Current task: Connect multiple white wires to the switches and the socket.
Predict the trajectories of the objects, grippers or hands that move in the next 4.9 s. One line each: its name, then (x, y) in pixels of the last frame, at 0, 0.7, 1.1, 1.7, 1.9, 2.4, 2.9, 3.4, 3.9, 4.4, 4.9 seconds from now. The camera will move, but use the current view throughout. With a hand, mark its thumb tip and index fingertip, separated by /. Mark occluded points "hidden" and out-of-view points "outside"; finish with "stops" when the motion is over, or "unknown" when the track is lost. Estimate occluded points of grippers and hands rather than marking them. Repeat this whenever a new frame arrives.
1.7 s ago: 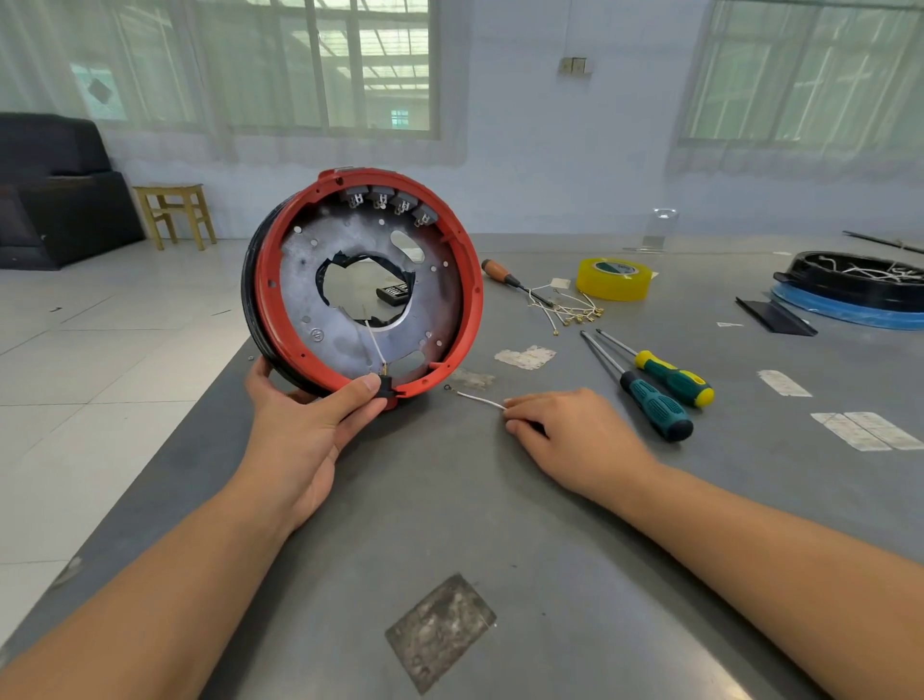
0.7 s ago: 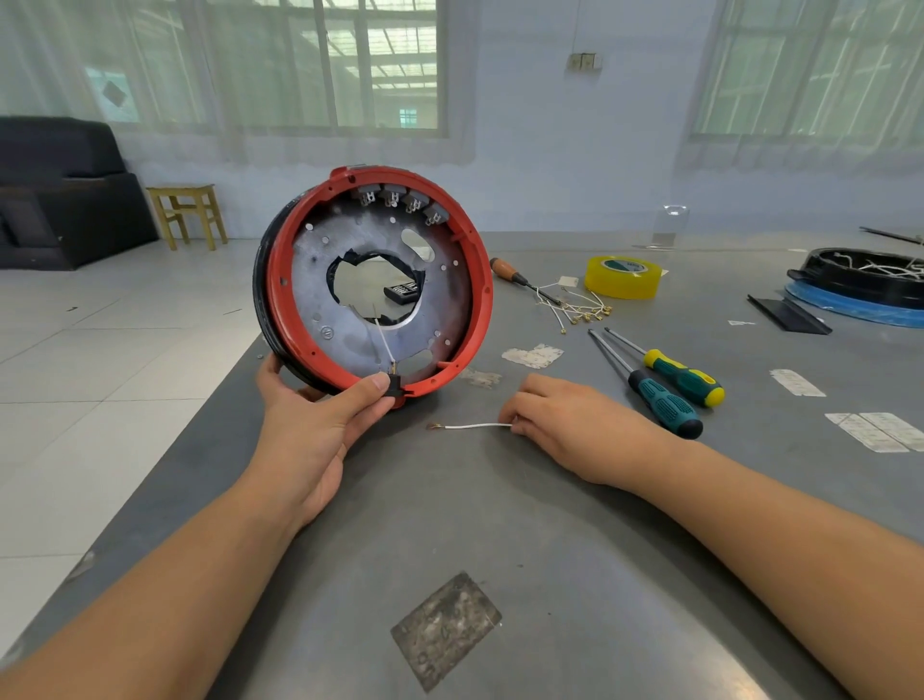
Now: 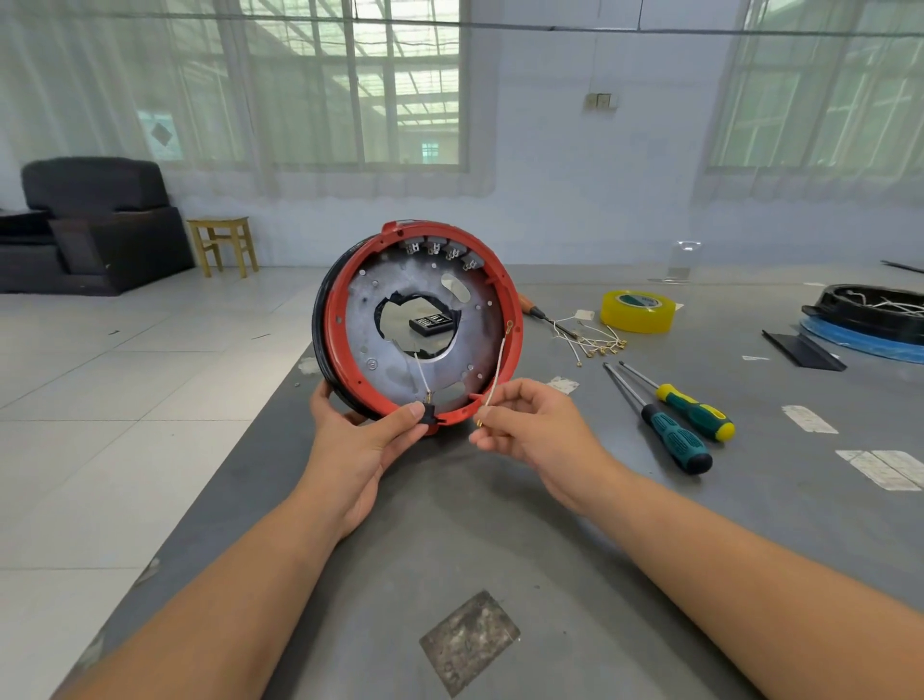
round red and black appliance housing: (417, 325) (425, 323) (427, 324) (422, 325) (421, 324) (421, 325) (446, 327) (453, 328) (458, 329) stops
short white wire with ring terminal: (497, 375) (487, 365) (486, 366) (467, 422) (462, 434) (457, 437) (475, 359) (473, 360) (470, 362) stops
left hand: (422, 411)/(352, 367) (425, 413)/(351, 365) (426, 415)/(352, 366) (423, 413)/(351, 368) (423, 414)/(349, 368) (424, 415)/(351, 367) (437, 429)/(367, 362) (445, 436)/(371, 357) (448, 440)/(372, 356) stops
right hand: (478, 414)/(486, 407) (455, 384)/(468, 378) (463, 389)/(461, 377) (460, 448)/(450, 438) (462, 458)/(449, 449) (458, 462)/(444, 446) (460, 391)/(466, 365) (460, 396)/(465, 374) (459, 398)/(462, 376) (455, 401)/(455, 387) (454, 405)/(468, 382)

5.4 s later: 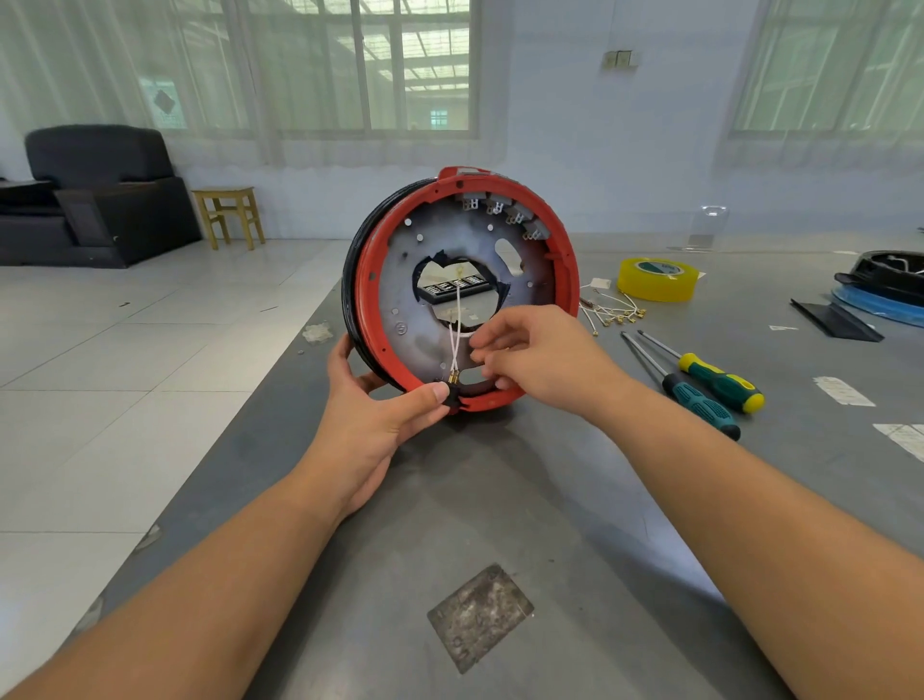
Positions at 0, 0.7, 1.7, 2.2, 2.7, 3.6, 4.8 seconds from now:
round red and black appliance housing: (461, 290) (473, 292) (464, 292) (462, 293) (463, 292) (455, 294) (463, 372)
short white wire with ring terminal: (459, 328) (470, 329) (460, 324) (468, 331) (474, 358) (471, 359) (443, 334)
left hand: (446, 397)/(370, 324) (454, 405)/(381, 321) (448, 400)/(373, 323) (447, 397)/(374, 325) (444, 396)/(374, 329) (439, 392)/(376, 335) (410, 360)/(401, 397)
right hand: (495, 362)/(478, 349) (476, 360)/(454, 341) (470, 351)/(473, 349) (459, 346)/(462, 352) (463, 364)/(464, 363) (478, 360)/(475, 355) (557, 332)/(554, 387)

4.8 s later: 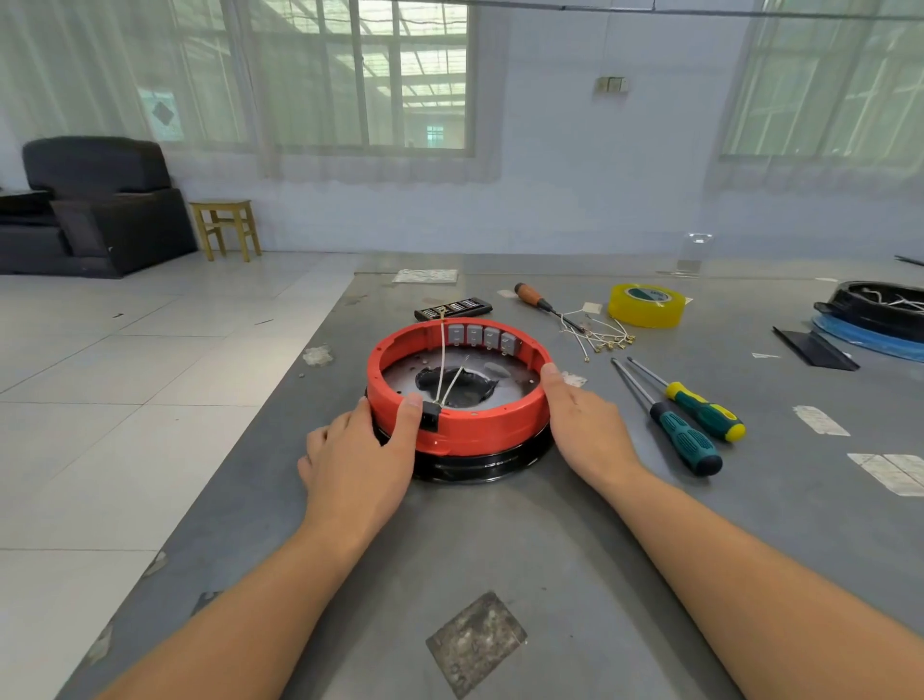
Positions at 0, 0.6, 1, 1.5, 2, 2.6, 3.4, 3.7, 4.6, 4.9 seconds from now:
round red and black appliance housing: (461, 397) (454, 402) (453, 398) (450, 397) (448, 391) (439, 386) stops
long white wire harness with several brass terminals: (595, 329) (595, 329) (595, 329) (595, 329) (595, 329) (595, 325) (603, 306) (612, 287) (540, 372) (542, 374)
left hand: (411, 392)/(401, 425) (448, 454)/(434, 415) (447, 468)/(431, 416) (445, 466)/(427, 414) (539, 451)/(537, 402) (624, 428)/(612, 399) (625, 428)/(614, 400) (618, 415)/(601, 370) (496, 402)/(493, 392) (495, 407)/(497, 379)
right hand: (551, 364)/(547, 414) (527, 376)/(539, 349) (529, 373)/(542, 343) (522, 378)/(538, 343) (563, 348)/(556, 344) (606, 335)/(605, 334) (620, 295)/(612, 298) (639, 285)/(635, 286) (565, 375)/(561, 375) (567, 379)/(562, 374)

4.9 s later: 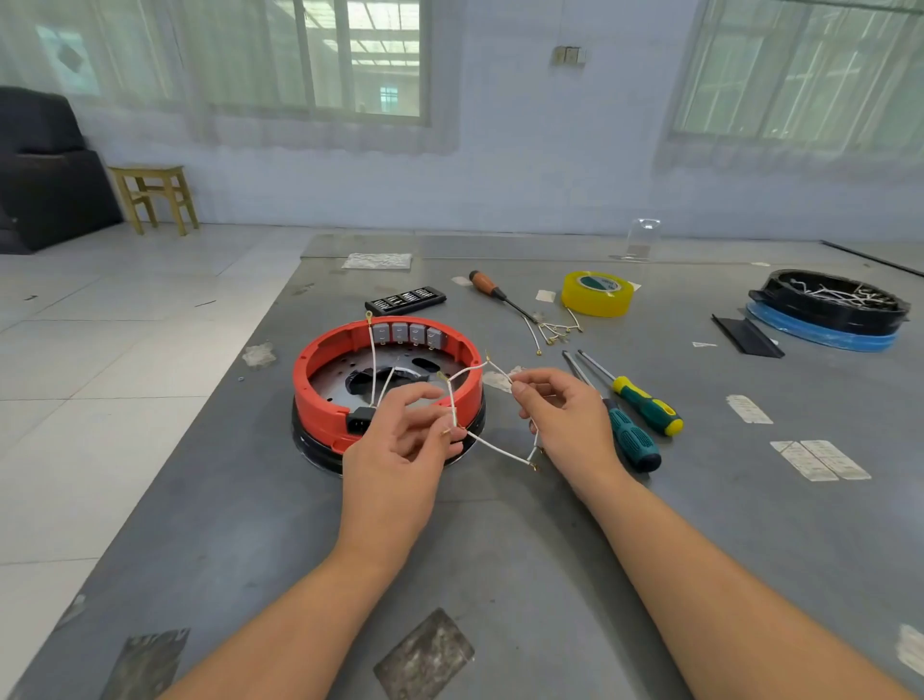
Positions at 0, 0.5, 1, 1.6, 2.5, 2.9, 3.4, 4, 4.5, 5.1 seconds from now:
round red and black appliance housing: (387, 391) (387, 391) (387, 391) (393, 407) (414, 463) stops
short white wire with ring terminal: (374, 359) (374, 359) (374, 359) (367, 363) (356, 403) (354, 388) stops
long white wire harness with several brass terminals: (489, 382) (482, 379) (471, 325) (495, 312) (466, 327) (464, 326) (452, 340) (447, 361) (445, 437) (448, 438)
left hand: (443, 418)/(443, 392) (429, 421)/(445, 402) (405, 381)/(409, 348) (415, 407)/(400, 450) (314, 361)/(331, 394) (412, 377)/(389, 371) (366, 366)/(351, 390) (372, 397)/(372, 413) (381, 403)/(376, 417) (374, 392)/(375, 407)
right hand: (516, 382)/(511, 378) (508, 382)/(502, 375) (500, 365)/(497, 349) (525, 356)/(525, 341) (512, 363)/(507, 348) (509, 366)/(504, 350) (484, 385)/(489, 358) (454, 426)/(485, 398) (412, 395)/(386, 385) (387, 406)/(380, 400)

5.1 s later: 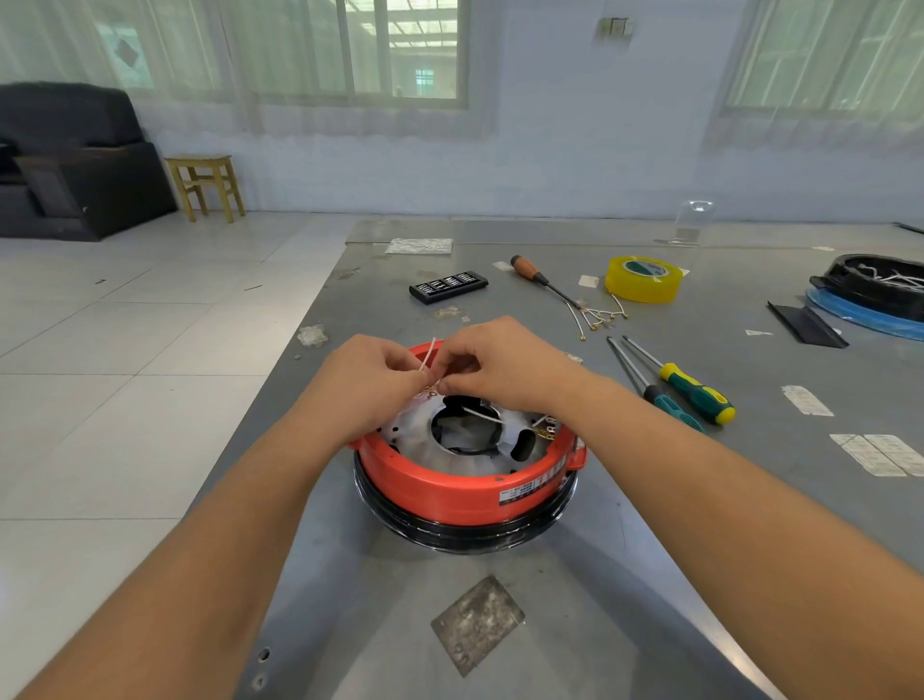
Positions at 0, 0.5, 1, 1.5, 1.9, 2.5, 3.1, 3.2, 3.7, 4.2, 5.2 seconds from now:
round red and black appliance housing: (466, 439) (466, 439) (466, 439) (466, 439) (468, 441) (465, 435) (469, 435) (474, 433) (504, 406) stops
short white wire with ring terminal: (427, 357) (427, 357) (427, 357) (427, 357) (417, 357) (391, 356) (396, 360) (397, 358) (416, 358) stops
long white wire harness with several brass terminals: (495, 419) (499, 434) (494, 443) (494, 450) (482, 457) (475, 455) (474, 449) (476, 448) (506, 443) (512, 450) (512, 454)
left hand: (427, 372)/(428, 386) (431, 379)/(426, 388) (429, 422)/(416, 396) (406, 386)/(409, 391) (396, 387)/(399, 390) (354, 392)/(370, 370) (378, 376)/(390, 397) (376, 379)/(393, 384) (376, 378)/(384, 356) (370, 377)/(377, 349) (377, 378)/(389, 362)
right hand: (439, 386)/(432, 379) (431, 382)/(434, 381) (434, 386)/(430, 385) (428, 411)/(428, 410) (408, 389)/(405, 389) (398, 394)/(397, 400) (394, 392)/(397, 395) (400, 389)/(402, 392) (423, 370)/(421, 373) stops

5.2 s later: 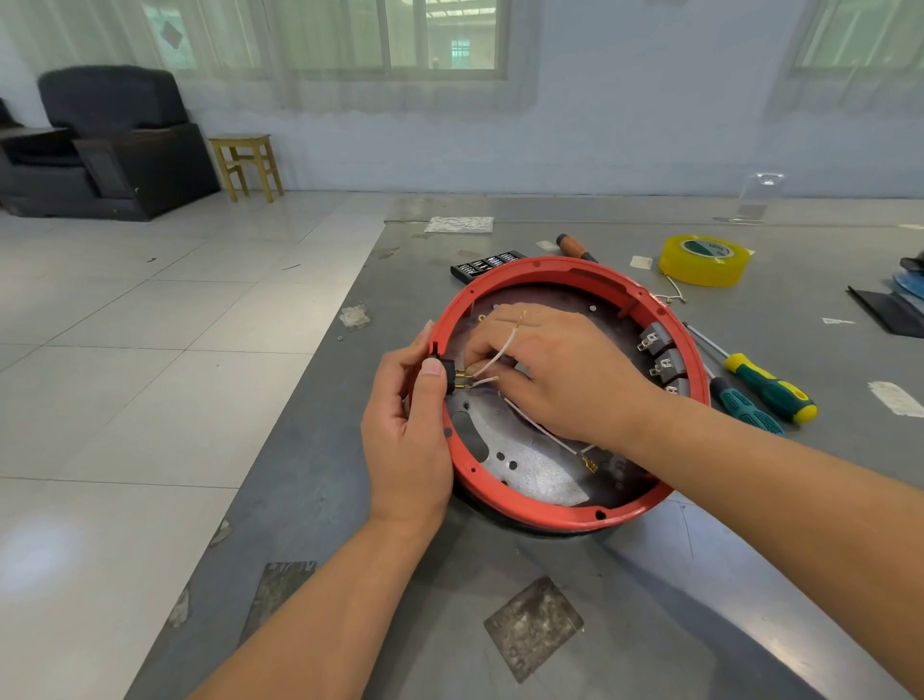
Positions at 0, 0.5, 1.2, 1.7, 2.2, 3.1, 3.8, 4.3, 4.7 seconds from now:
round red and black appliance housing: (566, 395) (567, 398) (519, 423) (522, 361) (537, 312) (551, 298) stops
short white wire with ring terminal: (498, 355) (503, 342) (457, 341) (507, 271) (549, 236) (592, 238) (602, 238) (618, 246) (611, 242)
long white wire harness with several brass terminals: (572, 449) (569, 449) (543, 424) (558, 366) (564, 348) (543, 359) (555, 347) (570, 353) (568, 361)
left hand: (429, 363)/(440, 346) (434, 363)/(446, 345) (411, 356)/(429, 350) (409, 341)/(407, 345) (505, 393)/(466, 353) (520, 397)/(472, 339) (520, 387)/(468, 342) (508, 384)/(462, 330) (504, 373)/(456, 322)
right hand: (478, 363)/(477, 363) (485, 363)/(470, 364) (566, 347)/(560, 364) (601, 341)/(592, 344) (623, 334)/(633, 325) (547, 366)/(541, 353) (548, 358)/(556, 349) (578, 357)/(570, 357) (579, 354)/(569, 364)

